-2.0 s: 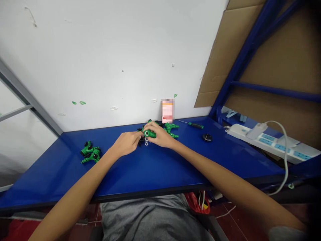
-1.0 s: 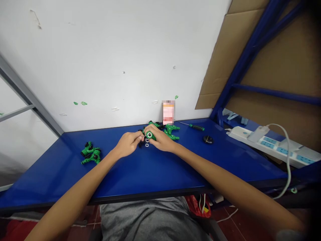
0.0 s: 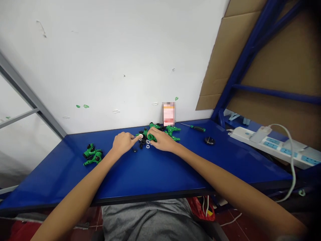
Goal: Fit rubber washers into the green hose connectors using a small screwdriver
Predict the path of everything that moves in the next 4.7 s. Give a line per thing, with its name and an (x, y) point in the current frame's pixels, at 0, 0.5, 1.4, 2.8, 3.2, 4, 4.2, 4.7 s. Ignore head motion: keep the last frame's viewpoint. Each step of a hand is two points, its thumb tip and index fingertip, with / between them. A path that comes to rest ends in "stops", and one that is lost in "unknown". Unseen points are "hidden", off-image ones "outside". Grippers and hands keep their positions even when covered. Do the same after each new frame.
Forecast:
left hand: (142, 136)/(131, 146) (135, 132)/(127, 141) (138, 146)/(133, 144) (136, 134)/(133, 138) (141, 138)/(136, 143) (146, 140)/(145, 134) (144, 139)/(141, 134) (143, 138)/(142, 135)
right hand: (152, 141)/(148, 139) (152, 141)/(148, 139) (152, 145)/(146, 141) (153, 144)/(148, 139) (148, 139)/(147, 135) (146, 141)/(145, 132) (146, 139)/(144, 134) (145, 138)/(146, 131)

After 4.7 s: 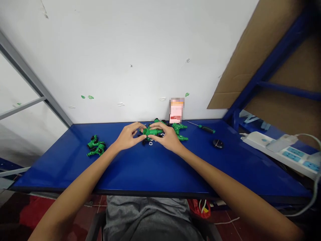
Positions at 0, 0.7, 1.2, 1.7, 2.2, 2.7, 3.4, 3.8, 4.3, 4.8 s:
green Y-shaped hose connector: (98, 149) (98, 149) (98, 149) (98, 149) (99, 150) (120, 140) (152, 132) (151, 132) (152, 132) (160, 129)
small red-handled screwdriver: (142, 127) hidden hidden (107, 143) (92, 149) (111, 139) (146, 137) (145, 137) (147, 137) (149, 137)
left hand: (146, 135)/(145, 131) (148, 136)/(150, 133) (146, 135)/(145, 130) (109, 146)/(109, 148) (93, 153)/(92, 148) (114, 142)/(113, 138) (149, 137)/(147, 133) (144, 136)/(143, 138) (146, 133)/(140, 140) (145, 134)/(145, 139)
right hand: (148, 136)/(149, 128) (151, 135)/(154, 127) (153, 140)/(153, 124) (154, 139)/(155, 137) (155, 134)/(154, 134) (142, 140)/(141, 138) (150, 127)/(152, 132) (148, 131)/(148, 132) (148, 131)/(149, 130) (154, 128)/(156, 124)

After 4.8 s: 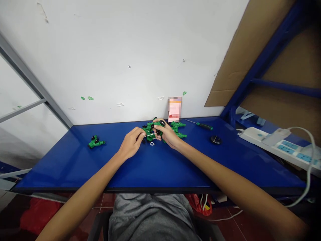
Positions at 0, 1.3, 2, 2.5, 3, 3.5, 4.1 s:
small red-handled screwdriver: (148, 135) (145, 132) (141, 129) (141, 128) (143, 127) (143, 129) (144, 131)
left hand: (145, 132)/(145, 137) (141, 135)/(143, 137) (141, 131)/(138, 130) (138, 134)/(134, 130) (140, 128)/(136, 133) unknown

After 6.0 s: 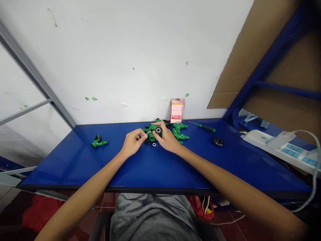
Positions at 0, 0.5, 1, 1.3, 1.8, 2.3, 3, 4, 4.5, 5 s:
small red-handled screwdriver: (146, 134) (146, 135) (146, 135) (145, 137) (145, 136) (146, 135) (144, 136) (141, 135) stops
right hand: (154, 132)/(153, 126) (153, 133)/(150, 129) (152, 133)/(150, 130) (152, 134)/(150, 130) (152, 134)/(149, 130) (152, 134)/(149, 131) (153, 133)/(150, 130) (150, 136)/(146, 130) (149, 135)/(147, 129) (148, 135)/(148, 128)

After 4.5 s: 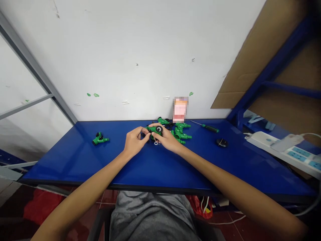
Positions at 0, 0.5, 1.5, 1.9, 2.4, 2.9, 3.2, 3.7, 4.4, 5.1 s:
green Y-shaped hose connector: (155, 130) (155, 130) (163, 125) (163, 125) (158, 131) (154, 133) (156, 130) (161, 127) (164, 124) (162, 124)
small red-handled screwdriver: (142, 133) (142, 133) (138, 129) hidden hidden hidden (142, 130) (147, 126) (153, 132) (153, 132)
left hand: (149, 134)/(147, 135) (149, 135)/(146, 136) (148, 134)/(145, 135) (144, 130)/(146, 131) (153, 134)/(152, 132) (150, 137)/(149, 132) (146, 130)/(145, 131) (146, 128)/(149, 132) (151, 133)/(154, 133) (149, 133)/(152, 133)
right hand: (151, 133)/(149, 127) (150, 133)/(151, 126) (155, 131)/(157, 122) (156, 131)/(159, 122) (153, 135)/(152, 128) (154, 138)/(150, 131) (158, 135)/(153, 128) (163, 122)/(160, 122) (161, 122)/(161, 118) (157, 124)/(159, 120)

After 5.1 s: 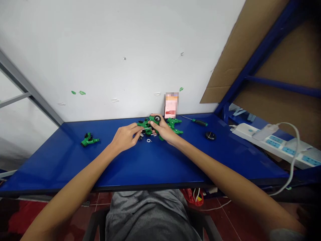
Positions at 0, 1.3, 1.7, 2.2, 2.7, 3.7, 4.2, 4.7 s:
left hand: (140, 131)/(144, 130) (143, 132)/(142, 137) (137, 135)/(135, 130) (141, 128)/(140, 129) (143, 127)/(139, 132) (144, 132)/(141, 138) stops

